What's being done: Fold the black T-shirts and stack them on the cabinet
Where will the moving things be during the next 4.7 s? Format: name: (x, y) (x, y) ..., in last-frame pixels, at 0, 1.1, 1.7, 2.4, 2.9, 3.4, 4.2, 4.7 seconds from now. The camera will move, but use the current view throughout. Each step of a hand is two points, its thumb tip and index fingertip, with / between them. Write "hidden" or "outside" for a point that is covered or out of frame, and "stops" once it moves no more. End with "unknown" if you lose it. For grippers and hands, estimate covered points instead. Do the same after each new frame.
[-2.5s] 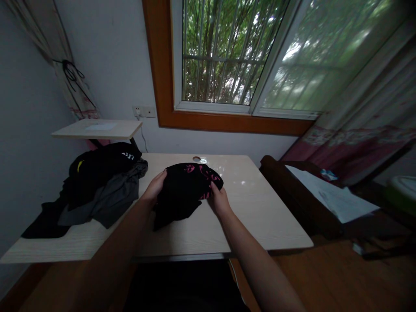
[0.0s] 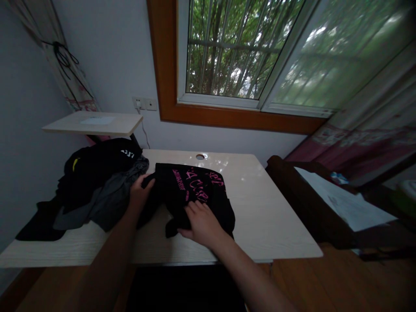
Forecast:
black T-shirt with pink lettering: (192, 192) (220, 196) (218, 198) (214, 188) (211, 184) (211, 184) (211, 178) (212, 175)
left hand: (155, 180)/(152, 175) (166, 195)/(170, 179) (153, 183)/(154, 179) (147, 181)/(150, 179) (133, 175)/(145, 174) unknown
right hand: (180, 232)/(183, 214) (274, 162)/(278, 160) (228, 171)/(226, 167) (213, 218)/(211, 207) (226, 199)/(218, 194) (217, 219)/(210, 202) (236, 195)/(233, 176) (238, 191)/(234, 182)

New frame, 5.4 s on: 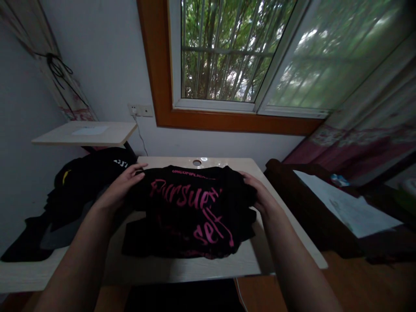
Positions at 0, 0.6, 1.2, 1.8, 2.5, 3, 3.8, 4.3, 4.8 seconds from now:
black T-shirt with pink lettering: (192, 210) (192, 212) (191, 210) (191, 198) (192, 183) (192, 183) (193, 183) (191, 196) (193, 210)
left hand: (144, 176)/(145, 168) (161, 207)/(162, 200) (155, 209)/(161, 201) (165, 194)/(165, 188) (166, 182)/(165, 175) (157, 186)/(157, 178) (144, 209)/(145, 206) (127, 198)/(121, 197) (121, 206)/(124, 202)
right hand: (242, 182)/(235, 174) (227, 205)/(227, 197) (226, 196)/(220, 192) (224, 186)/(220, 181) (221, 177)/(218, 171) (235, 182)/(233, 177) (245, 200)/(245, 198) (259, 185)/(258, 185) (261, 203)/(260, 195)

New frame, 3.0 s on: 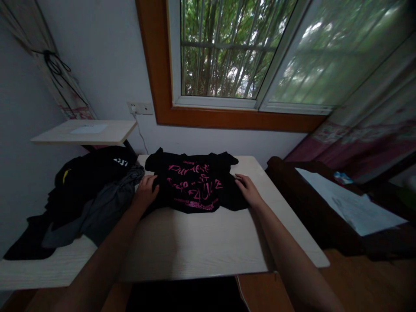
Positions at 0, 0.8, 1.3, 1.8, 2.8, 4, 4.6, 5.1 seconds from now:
black T-shirt with pink lettering: (193, 182) (193, 182) (192, 194) (194, 208) (195, 210) (194, 211) (195, 218) (194, 218)
left hand: (158, 185)/(158, 177) (145, 208)/(146, 204) (128, 197)/(122, 196) (121, 205)/(125, 201) (152, 215)/(148, 223) (148, 215)/(152, 215) (153, 224)/(157, 222) (167, 201)/(170, 196)
right hand: (236, 181)/(234, 175) (247, 199)/(246, 197) (261, 184)/(259, 184) (262, 201)/(261, 193) (254, 207)/(251, 211) (233, 207)/(225, 204) (230, 205)/(227, 205) (213, 197)/(210, 191)

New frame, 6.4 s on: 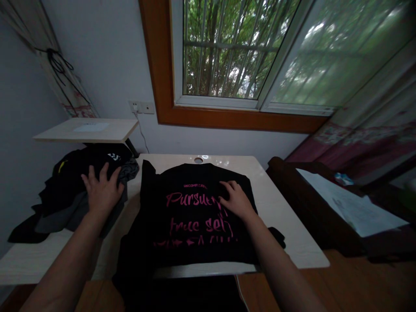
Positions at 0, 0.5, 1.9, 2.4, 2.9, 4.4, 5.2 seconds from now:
left hand: (123, 184)/(122, 168) (178, 198)/(184, 196) (172, 195)/(177, 190) (172, 195)/(176, 190) (172, 195)/(176, 190) (172, 196)/(176, 190) (164, 191)/(166, 184)
right hand: (221, 197)/(220, 184) (256, 185)/(260, 180) (229, 192)/(226, 191) (229, 193)/(226, 192) (229, 193)/(226, 192) (229, 193)/(226, 192) (233, 191)/(230, 189)

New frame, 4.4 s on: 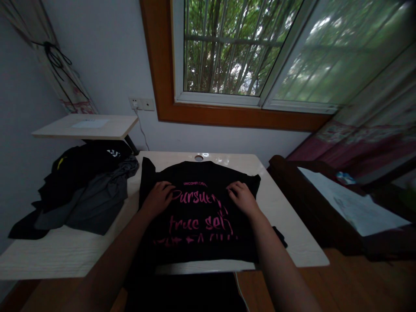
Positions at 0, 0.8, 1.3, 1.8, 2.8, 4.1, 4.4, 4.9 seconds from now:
left hand: (171, 193)/(176, 188) (164, 189)/(166, 182) (165, 190)/(166, 184) (170, 193)/(172, 187) (177, 211)/(178, 204) (151, 184)/(148, 179) (142, 179)/(140, 173) (161, 168)/(155, 173)
right hand: (230, 191)/(226, 190) (233, 190)/(230, 187) (237, 189)/(235, 186) (249, 191)/(245, 184) (213, 203)/(211, 200) (237, 178)/(239, 178) (234, 171)/(234, 169) (221, 166)/(223, 168)

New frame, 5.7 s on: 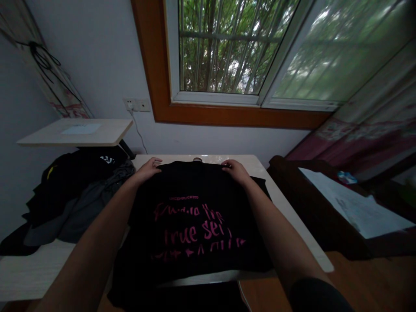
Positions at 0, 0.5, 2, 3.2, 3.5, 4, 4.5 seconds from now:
left hand: (163, 170)/(163, 162) (165, 166)/(168, 162) (166, 175)/(166, 167) (164, 176)/(162, 168) (160, 175)/(157, 167) (161, 175)/(158, 168) (164, 181)/(165, 177)
right hand: (223, 169)/(222, 166) (220, 168)/(217, 163) (211, 176)/(210, 169) (232, 175)/(229, 172) (255, 180)/(262, 176) (260, 183)/(269, 180) (268, 178)/(271, 173)

